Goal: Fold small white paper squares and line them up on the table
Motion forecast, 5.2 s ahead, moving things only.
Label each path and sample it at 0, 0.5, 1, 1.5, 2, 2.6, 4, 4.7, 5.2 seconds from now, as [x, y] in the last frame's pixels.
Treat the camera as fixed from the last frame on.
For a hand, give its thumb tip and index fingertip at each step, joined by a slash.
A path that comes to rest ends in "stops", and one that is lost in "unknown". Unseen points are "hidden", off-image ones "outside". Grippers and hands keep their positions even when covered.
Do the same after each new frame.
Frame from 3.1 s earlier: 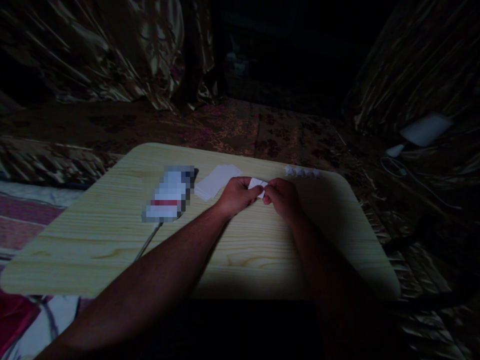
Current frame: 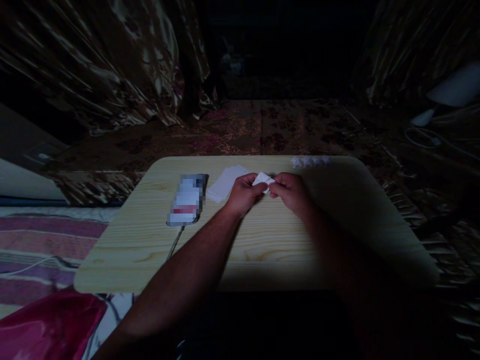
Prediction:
small white folded paper: [264, 182] [268, 177] [269, 179] [270, 179] [269, 183] [260, 175] [259, 180] [261, 192] [260, 197]
left hand: [270, 186]/[265, 186] [269, 184]/[262, 180] [271, 183]/[264, 185] [271, 183]/[264, 186] [266, 180]/[261, 186] [264, 181]/[258, 181] [272, 189]/[263, 183] [266, 185]/[262, 189] [264, 194]/[263, 193]
right hand: [269, 187]/[272, 190] [271, 183]/[274, 186] [272, 184]/[273, 186] [271, 184]/[272, 186] [271, 185]/[275, 189] [270, 186]/[270, 175] [272, 184]/[266, 183] [269, 186]/[265, 191] [270, 190]/[265, 194]

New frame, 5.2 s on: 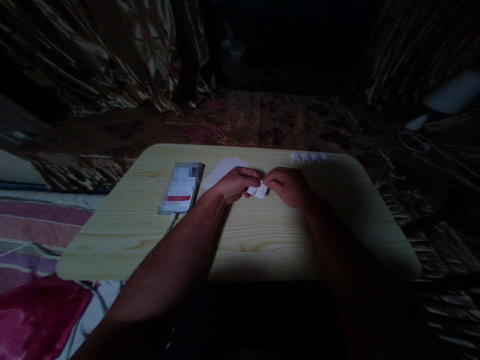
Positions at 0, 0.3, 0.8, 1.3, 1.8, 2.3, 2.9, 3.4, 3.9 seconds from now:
small white folded paper: [258, 189] [260, 192] [261, 196] [264, 197] [266, 196] [266, 197] [267, 196] [267, 193] [267, 183]
left hand: [262, 186]/[261, 185] [262, 190]/[262, 187] [263, 195]/[266, 192] [264, 196]/[265, 194] [266, 195]/[266, 193] [266, 195]/[266, 193] [269, 194]/[268, 193] [271, 193]/[268, 192] [276, 183]/[268, 182]
right hand: [268, 182]/[263, 186] [270, 184]/[263, 187] [268, 189]/[266, 189] [267, 188]/[266, 189] [268, 187]/[268, 187] [269, 187]/[267, 187] [270, 187]/[267, 187] [271, 185]/[269, 185] [271, 179]/[271, 179]

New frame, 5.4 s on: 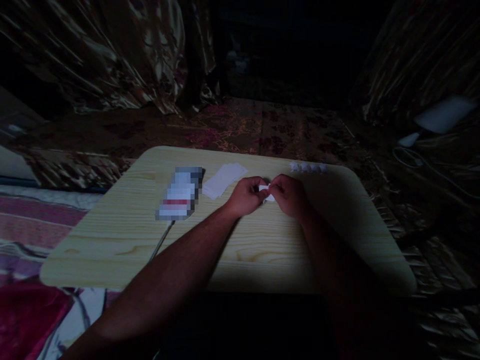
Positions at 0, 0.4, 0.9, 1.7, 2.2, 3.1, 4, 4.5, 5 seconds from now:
small white folded paper: [266, 192] [266, 189] [265, 187] [262, 181] stops
left hand: [271, 193]/[267, 194] [271, 188]/[266, 189] [273, 186]/[265, 188] [270, 185]/[265, 183] [270, 188]/[265, 189] [267, 187]/[263, 189] [265, 184]/[263, 188] [265, 180]/[261, 184] [269, 180]/[264, 185]
right hand: [271, 187]/[272, 191] [272, 181]/[272, 186] [271, 185]/[270, 176] [269, 186]/[272, 183] [270, 183]/[271, 183] [270, 185]/[268, 189] [269, 186]/[264, 191] [268, 181]/[269, 184] [267, 179]/[267, 187]

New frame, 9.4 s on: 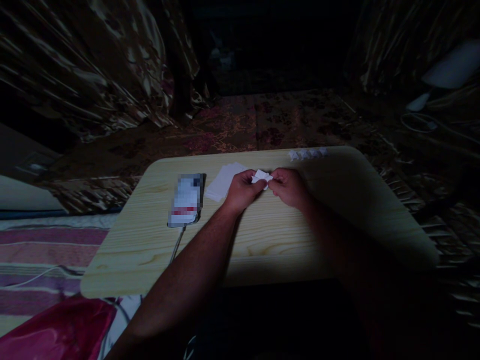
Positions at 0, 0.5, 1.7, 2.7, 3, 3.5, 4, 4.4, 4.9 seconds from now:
left hand: [268, 183]/[264, 182] [266, 183]/[263, 183] [262, 177]/[259, 182] [266, 177]/[259, 185] [266, 177]/[259, 186] [263, 177]/[258, 184] stops

